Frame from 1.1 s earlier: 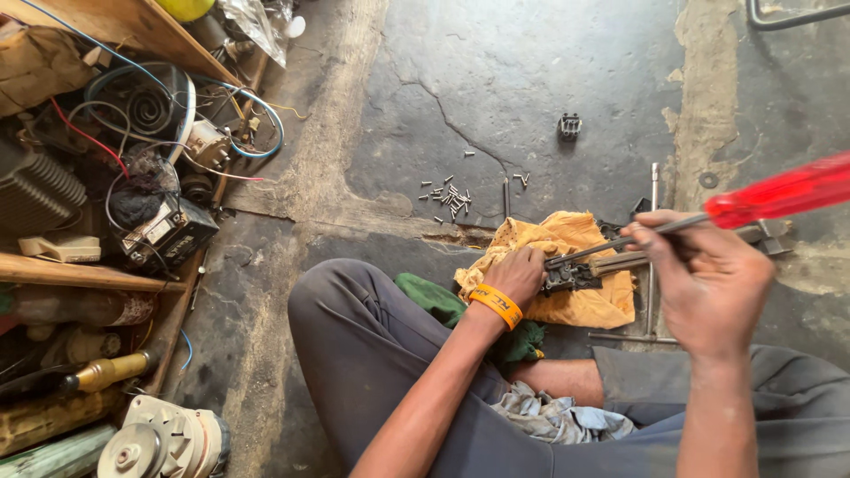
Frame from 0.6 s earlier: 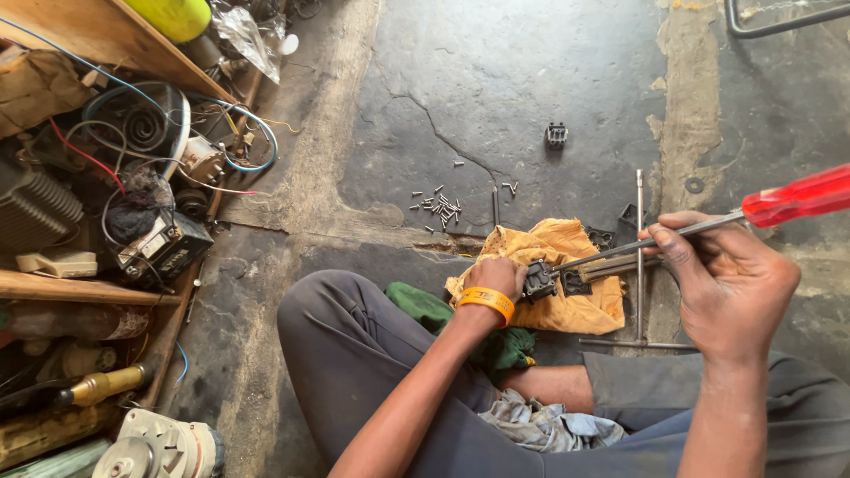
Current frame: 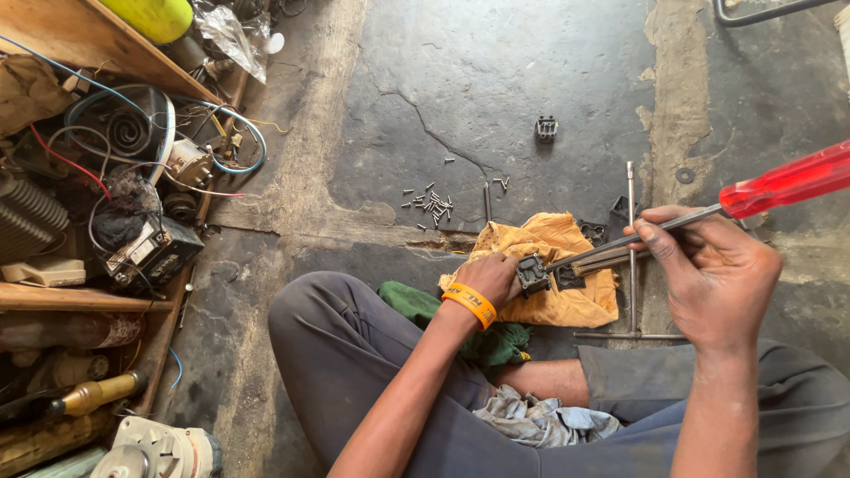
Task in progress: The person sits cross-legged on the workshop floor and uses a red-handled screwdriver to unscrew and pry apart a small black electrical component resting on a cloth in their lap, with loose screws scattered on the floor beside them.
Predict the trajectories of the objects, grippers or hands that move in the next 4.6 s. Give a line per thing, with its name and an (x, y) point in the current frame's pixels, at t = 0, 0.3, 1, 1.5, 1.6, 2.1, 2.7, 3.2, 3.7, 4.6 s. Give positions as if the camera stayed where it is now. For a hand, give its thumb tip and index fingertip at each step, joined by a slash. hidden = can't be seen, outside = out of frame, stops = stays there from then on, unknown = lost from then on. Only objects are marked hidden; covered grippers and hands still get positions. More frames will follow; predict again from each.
red-handled screwdriver: (728, 204) (721, 203) (604, 216) (600, 217) (599, 218) (597, 233) (566, 255) (562, 251) stops
black rectangular electrical component: (526, 275) (515, 280) (544, 275) (545, 275) (545, 276) (542, 274) (549, 274) (547, 273) (546, 273) (546, 284)
left hand: (519, 275)/(508, 271) (494, 227)/(477, 233) (544, 286)/(540, 280) (542, 288)/(542, 282) (544, 288)/(544, 281) (540, 290)/(545, 283) (544, 291)/(556, 279) (538, 291)/(552, 280) (540, 292)/(553, 281) (511, 301)/(515, 287)
right hand: (645, 226)/(651, 211) (640, 227)/(645, 212) (572, 251)/(565, 221) (568, 253)/(563, 223) (567, 252)/(563, 224) (582, 250)/(632, 160) (596, 193)/(623, 171) (593, 189)/(617, 176) (596, 186)/(616, 178) (636, 171)/(635, 222)

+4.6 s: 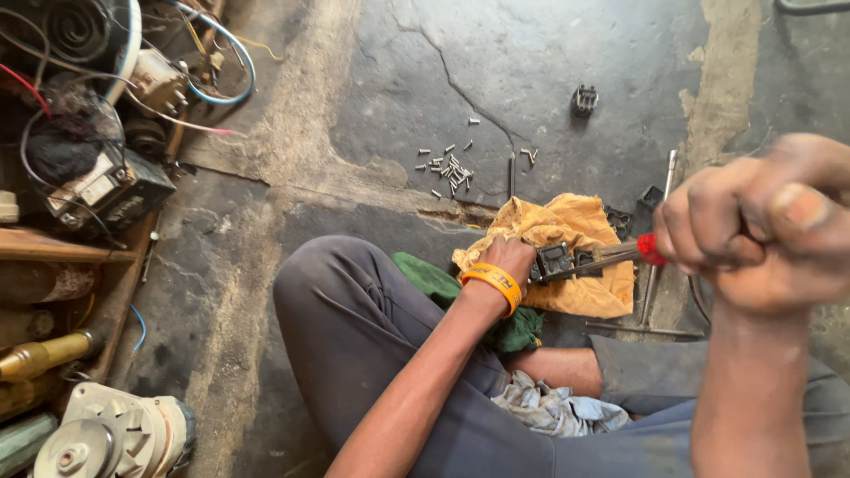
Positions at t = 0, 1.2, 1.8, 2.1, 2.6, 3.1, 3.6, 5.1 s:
red-handled screwdriver: (651, 248) (631, 241) (653, 273) (678, 277) (698, 284) (682, 281) (653, 272) (661, 231)
black rectangular electrical component: (547, 263) (558, 267) (559, 252) (562, 251) (556, 251) (554, 251) (555, 251) (550, 262)
left hand: (513, 278)/(518, 264) (531, 266)/(531, 264) (530, 262)/(532, 252) (534, 251)/(534, 250) (529, 262)/(529, 251) (528, 271)/(527, 252) (527, 269)/(527, 252) (521, 274)/(524, 264)
right hand: (785, 173)/(751, 229) (723, 241)/(707, 261) (750, 209)/(716, 196) (734, 285)/(760, 276) (746, 301)/(775, 275) (720, 304)/(726, 253) (674, 304)/(670, 275) (785, 222)/(729, 255)

